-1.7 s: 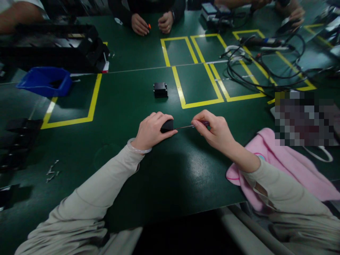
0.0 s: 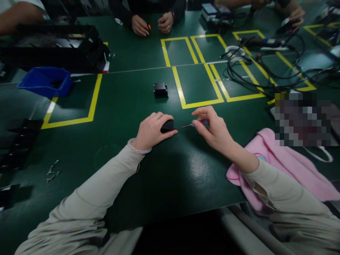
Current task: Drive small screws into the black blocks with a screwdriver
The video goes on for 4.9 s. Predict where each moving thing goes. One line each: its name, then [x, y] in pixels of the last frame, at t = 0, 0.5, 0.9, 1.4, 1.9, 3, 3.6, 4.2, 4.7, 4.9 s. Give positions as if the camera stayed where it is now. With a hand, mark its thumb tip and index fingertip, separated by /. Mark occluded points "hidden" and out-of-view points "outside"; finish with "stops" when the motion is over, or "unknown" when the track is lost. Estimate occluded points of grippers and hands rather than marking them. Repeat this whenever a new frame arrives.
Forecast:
right hand: [193, 122]/[193, 118] [192, 124]/[194, 125] [193, 124]/[194, 123] [193, 123]/[194, 123] [195, 123]/[191, 119] [194, 123]/[192, 122] stops

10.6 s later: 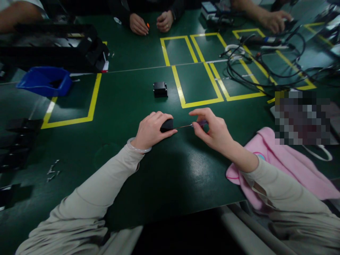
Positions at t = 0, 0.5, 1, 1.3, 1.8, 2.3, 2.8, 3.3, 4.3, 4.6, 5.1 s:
right hand: [194, 125]/[189, 115] [193, 124]/[190, 120] [191, 124]/[189, 122] [194, 124]/[188, 116] [193, 124]/[187, 118] [192, 124]/[188, 120] [193, 123]/[189, 120] [192, 124]/[190, 122] [194, 123]/[189, 117] [192, 123]/[190, 122] [192, 124]/[190, 123]

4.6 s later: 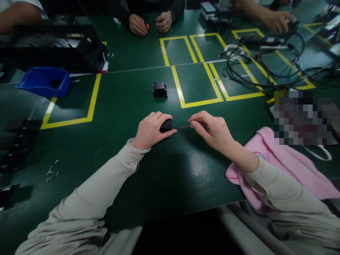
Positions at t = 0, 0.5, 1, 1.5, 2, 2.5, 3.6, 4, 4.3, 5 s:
right hand: [192, 123]/[189, 122] [192, 124]/[189, 123] [193, 123]/[188, 120] [193, 124]/[187, 116] [193, 124]/[187, 118] [192, 124]/[188, 120] [194, 124]/[188, 115] [194, 123]/[189, 116] [192, 124]/[189, 120] [191, 123]/[189, 123]

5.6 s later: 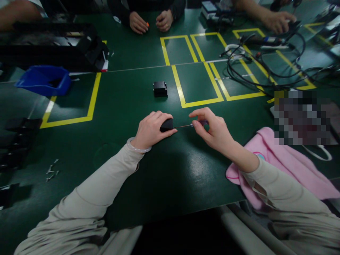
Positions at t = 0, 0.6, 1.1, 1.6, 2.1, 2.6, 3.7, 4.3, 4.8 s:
small purple-handled screwdriver: [197, 125] [197, 125] [198, 124] [197, 124] [197, 125] [197, 124] [197, 124] [187, 112] [188, 113]
right hand: [194, 123]/[190, 118] [192, 123]/[190, 121] [195, 122]/[190, 117] [193, 123]/[190, 118] [192, 123]/[190, 120] [194, 123]/[191, 117] [194, 122]/[191, 117] [180, 110]/[181, 110] [180, 110]/[185, 113]

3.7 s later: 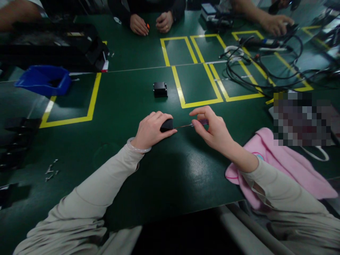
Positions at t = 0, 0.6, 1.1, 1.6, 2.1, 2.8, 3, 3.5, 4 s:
small purple-handled screwdriver: [197, 124] [188, 112] [188, 113] [189, 113] [189, 112] [187, 114] stops
left hand: [176, 130]/[172, 120] [177, 130]/[172, 120] [177, 130]/[172, 120] [177, 131]/[171, 120] [177, 130]/[171, 119] [174, 130]/[170, 119] [172, 130]/[169, 118] [171, 130]/[169, 128] [171, 129]/[169, 129]
right hand: [194, 122]/[191, 117] [180, 111]/[182, 111] [180, 110]/[185, 113] [183, 111]/[181, 110] [185, 111]/[181, 107] [182, 112]/[180, 110] [179, 113]/[180, 113] [181, 114]/[176, 111] [182, 114]/[178, 112]

